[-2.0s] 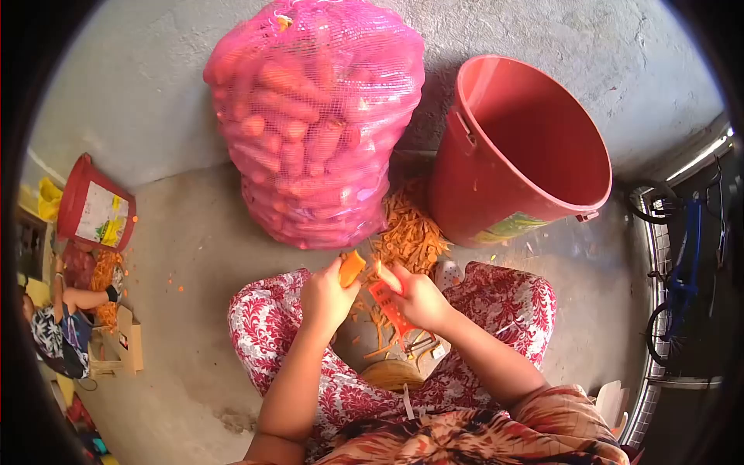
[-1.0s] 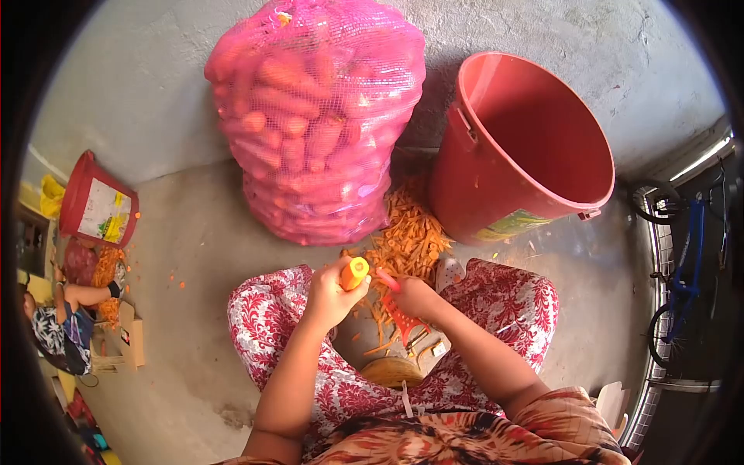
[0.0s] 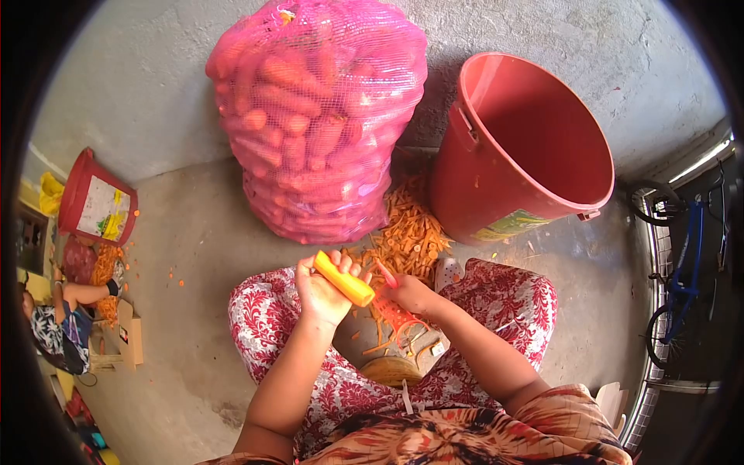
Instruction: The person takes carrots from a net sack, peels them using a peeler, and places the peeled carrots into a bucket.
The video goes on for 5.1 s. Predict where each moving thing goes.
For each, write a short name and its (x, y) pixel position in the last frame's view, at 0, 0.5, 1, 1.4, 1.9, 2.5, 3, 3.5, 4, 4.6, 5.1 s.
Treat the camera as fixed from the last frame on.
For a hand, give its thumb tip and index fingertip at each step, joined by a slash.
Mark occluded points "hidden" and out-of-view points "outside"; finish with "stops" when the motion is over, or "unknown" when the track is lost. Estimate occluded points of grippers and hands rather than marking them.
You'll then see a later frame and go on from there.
peeled carrot: (343, 279) (343, 253) (352, 253) (352, 259) (352, 260) (348, 264) (354, 267) (366, 287) (600, 151) hidden hidden
red-handled knife: (381, 269) (414, 232) (392, 244) (378, 264) (384, 264) (376, 267) (388, 261) (380, 293) (371, 299) (386, 249) (383, 255)
orange plastic peeler: (398, 313) (405, 286) (395, 306) (397, 307) (403, 309) (397, 309) (400, 310) (412, 326) (412, 328) (428, 286) (431, 287)
left hand: (315, 256)/(333, 263) (334, 251)/(335, 239) (367, 259)/(363, 249) (356, 273)/(347, 263) (359, 275)/(355, 260) (354, 275)/(348, 263) (359, 278)/(354, 262) (366, 303)/(356, 289) (526, 119)/(514, 94) (333, 23)/(340, 27) (354, 40)/(357, 44)
right hand: (384, 293)/(386, 294) (396, 257)/(382, 263) (383, 274)/(377, 277) (395, 287)/(393, 277) (398, 285)/(400, 281) (395, 291)/(393, 279) (396, 281)/(395, 272) (395, 305)/(397, 301) (400, 310)/(399, 306) (412, 265)/(407, 256) (412, 270)/(411, 260)

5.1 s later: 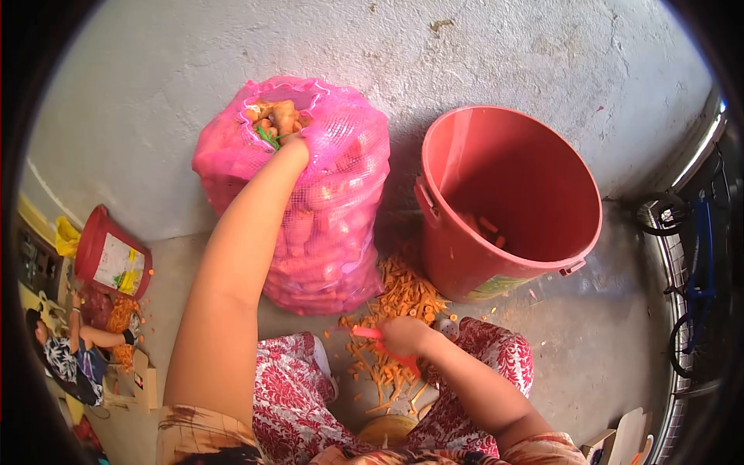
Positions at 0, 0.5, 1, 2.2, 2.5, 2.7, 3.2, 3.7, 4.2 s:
orange carrot: hidden (190, 140) (334, 366) (354, 392) (356, 396) (361, 391) (362, 396) (358, 383) (361, 396)
red-handled knife: (358, 331) (371, 317) (397, 283) (384, 323) (389, 311) (464, 263) (387, 326) (425, 304) (445, 272)
orange plastic peeler: (403, 358) (411, 351) (376, 340) (350, 369) (359, 356) (419, 302) (359, 371) (377, 354) (413, 306)
left hand: (315, 131)/(320, 132) (150, 147)/(161, 142) (323, 343)/(343, 348) (343, 354)/(364, 358) (346, 361)/(367, 373) (351, 363)/(371, 382) (345, 354)/(367, 358) (347, 355)/(373, 361) (355, 368)/(373, 384)
right hand: (384, 344)/(385, 333) (392, 333)/(393, 322) (374, 305)/(375, 308) (359, 341)/(362, 336) (374, 327)/(377, 326) (442, 280)/(442, 283) (369, 344)/(371, 338) (391, 323)/(391, 323) (432, 288)/(435, 288)

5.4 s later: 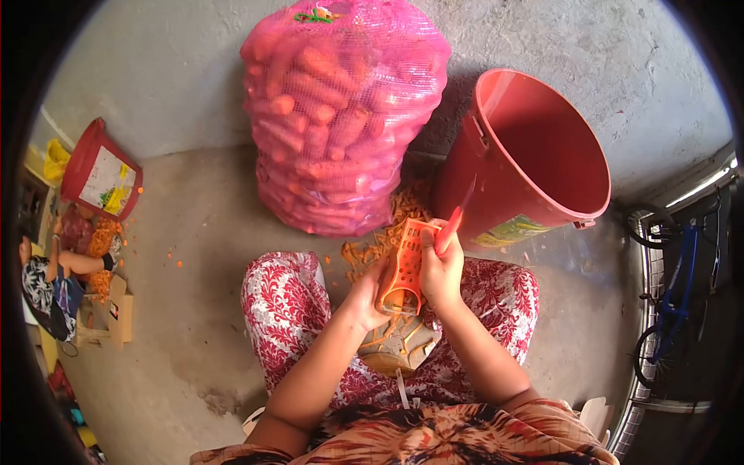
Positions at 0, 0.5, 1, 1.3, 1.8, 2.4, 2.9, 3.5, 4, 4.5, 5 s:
orange carrot: (395, 296) (404, 298) (394, 296) (400, 294) (394, 295) (398, 287) (401, 290) (404, 292) (399, 300) (400, 277) (378, 258)
red-handled knife: (457, 216) (515, 186) (452, 217) (474, 202) (451, 210) (505, 197) (527, 192) (491, 192) (450, 220) (503, 192) (409, 269)
orange plastic peeler: (407, 264) (469, 218) (407, 262) (428, 235) (403, 260) (444, 233) (476, 212) (446, 225) (408, 265) (454, 231) (424, 311)
left hand: (386, 258)/(405, 256) (397, 277)/(420, 282) (387, 261)/(406, 262) (395, 267)/(413, 280) (389, 262)/(409, 270) (393, 265)/(414, 282) (396, 267)/(414, 290) (397, 268)/(421, 284) (389, 260)/(412, 269) (411, 281)/(412, 268) (385, 268)/(378, 244)
right hand: (424, 231)/(426, 228) (494, 201)/(495, 201) (422, 231)/(423, 229) (449, 216)/(449, 215) (421, 226)/(422, 225) (464, 209)/(462, 210) (504, 191)/(503, 193) (464, 200)/(465, 202) (422, 235)/(425, 232) (471, 203)/(470, 205) (426, 295)/(424, 284)

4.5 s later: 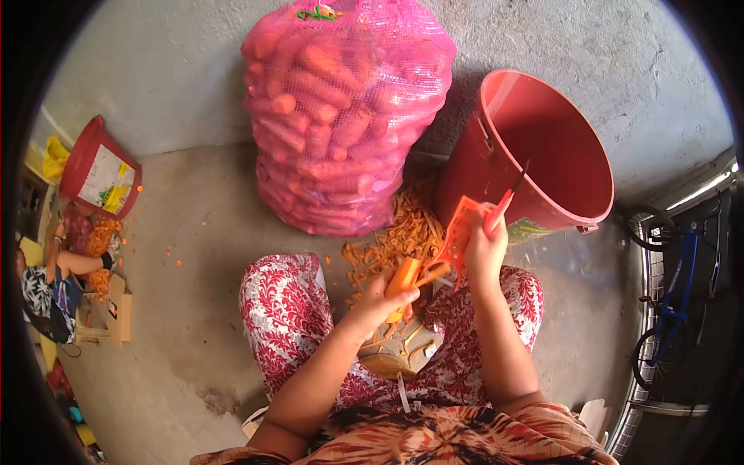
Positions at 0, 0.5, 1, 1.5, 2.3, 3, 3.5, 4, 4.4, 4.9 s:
orange carrot: (402, 285) (379, 264) (389, 280) (368, 255) (388, 259) (384, 266) (386, 270) (386, 270) (386, 274) (389, 281)
red-handled knife: (508, 198) (410, 275) (420, 268) (417, 266) (429, 270) (418, 284) stops
orange plastic peeler: (458, 237) (426, 318) (433, 311) (425, 312) (434, 317) (435, 329) (427, 335) (422, 335) (419, 334) (421, 329)
left hand: (413, 289)/(414, 275) (387, 274)/(380, 250) (399, 295)/(398, 268) (380, 260)/(372, 245) (395, 270)/(381, 248) (385, 276)/(380, 254) (381, 278)/(379, 256) (379, 277)/(380, 256) (379, 281)/(378, 263) (398, 300)/(394, 282)
right hand: (476, 209)/(474, 211) (427, 302)/(426, 291) (429, 296)/(431, 292) (416, 290)/(417, 292) (429, 293)/(432, 284) (434, 308)/(434, 301) (422, 315)/(415, 307) (416, 315)/(413, 313) (416, 310)/(411, 310) (415, 308)/(415, 306)

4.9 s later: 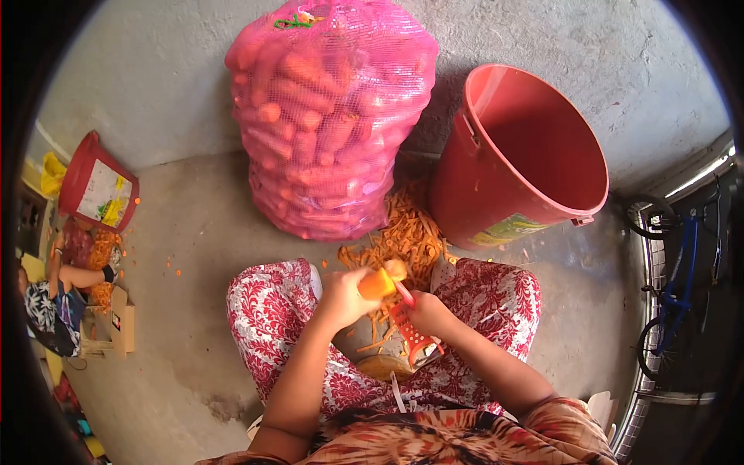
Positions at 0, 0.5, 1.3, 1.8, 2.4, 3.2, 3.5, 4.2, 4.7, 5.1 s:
orange carrot: (374, 285) (399, 295) hidden hidden hidden hidden hidden hidden hidden hidden
thick orange carrot: hidden hidden hidden hidden hidden hidden hidden (282, 142) (378, 261) (383, 258)
red-handled knife: (401, 288) (393, 293) (380, 300) (370, 308) (369, 305) (367, 308) (370, 301) (372, 289) (494, 220) (480, 183)
orange plastic peeler: (412, 331) (417, 335) (416, 339) (413, 340) (413, 339) (411, 340) (413, 339) (405, 326) (446, 256) (422, 236)
left hand: (384, 303)/(380, 285) (381, 304)/(383, 287) (327, 32)/(320, 30) (364, 51)/(365, 46) (367, 54)/(360, 51) (361, 49)/(353, 48) (359, 28)/(351, 26) (242, 94)/(278, 90) (365, 234)/(390, 250) (372, 228)/(405, 235)
right hand: (405, 310)/(405, 308) (407, 315)/(412, 310) (399, 316)/(405, 308) (392, 320)/(398, 312) (390, 319)/(397, 311) (391, 320)/(395, 311) (387, 315)/(395, 306) (387, 308)/(394, 300) (459, 225)/(457, 221) (436, 203)/(434, 200)

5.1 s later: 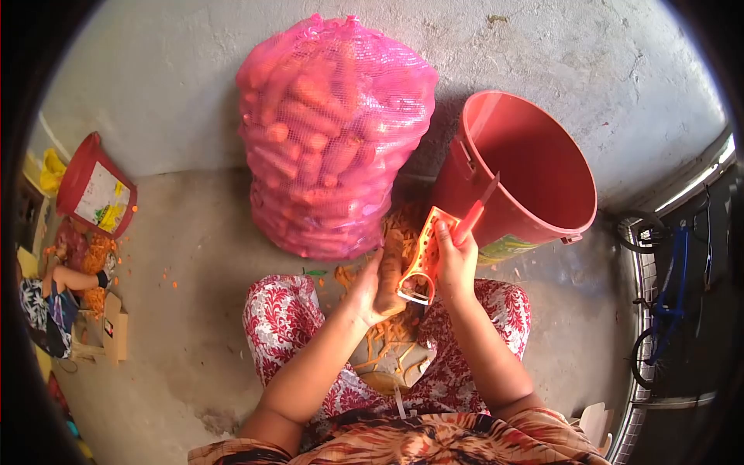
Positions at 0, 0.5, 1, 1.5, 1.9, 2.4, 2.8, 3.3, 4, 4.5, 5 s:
thick orange carrot: (391, 273) (390, 288) (400, 303) (397, 305) (400, 310) (410, 300) (394, 279) (401, 302) (395, 293) (397, 294) (393, 276)
red-handled knife: (478, 207) (453, 219) (484, 194) (457, 222) (461, 231) (524, 180) (472, 213) (467, 215) (457, 215) (446, 221) (501, 195)
orange plastic peeler: (427, 253) (405, 268) (440, 230) (409, 265) (410, 273) (481, 208) (420, 258) (422, 249) (408, 256) (404, 262) (450, 226)
left hand: (381, 246)/(410, 253) (393, 252)/(411, 253) (397, 265)/(413, 293) (398, 257)/(418, 267) (405, 260)/(423, 268) (405, 271)/(423, 296) (388, 256)/(411, 265) (402, 269)/(415, 287) (391, 258)/(408, 269) (392, 254)/(413, 260) (388, 255)/(409, 275)
right hand: (439, 224)/(437, 221) (420, 236)/(420, 233) (456, 210)/(458, 209) (421, 237)/(425, 234) (422, 245)/(426, 241) (501, 187)/(505, 190) (434, 229)/(439, 224) (438, 226)/(444, 222) (425, 228)/(426, 223) (416, 236)/(419, 232) (468, 204)/(467, 203)

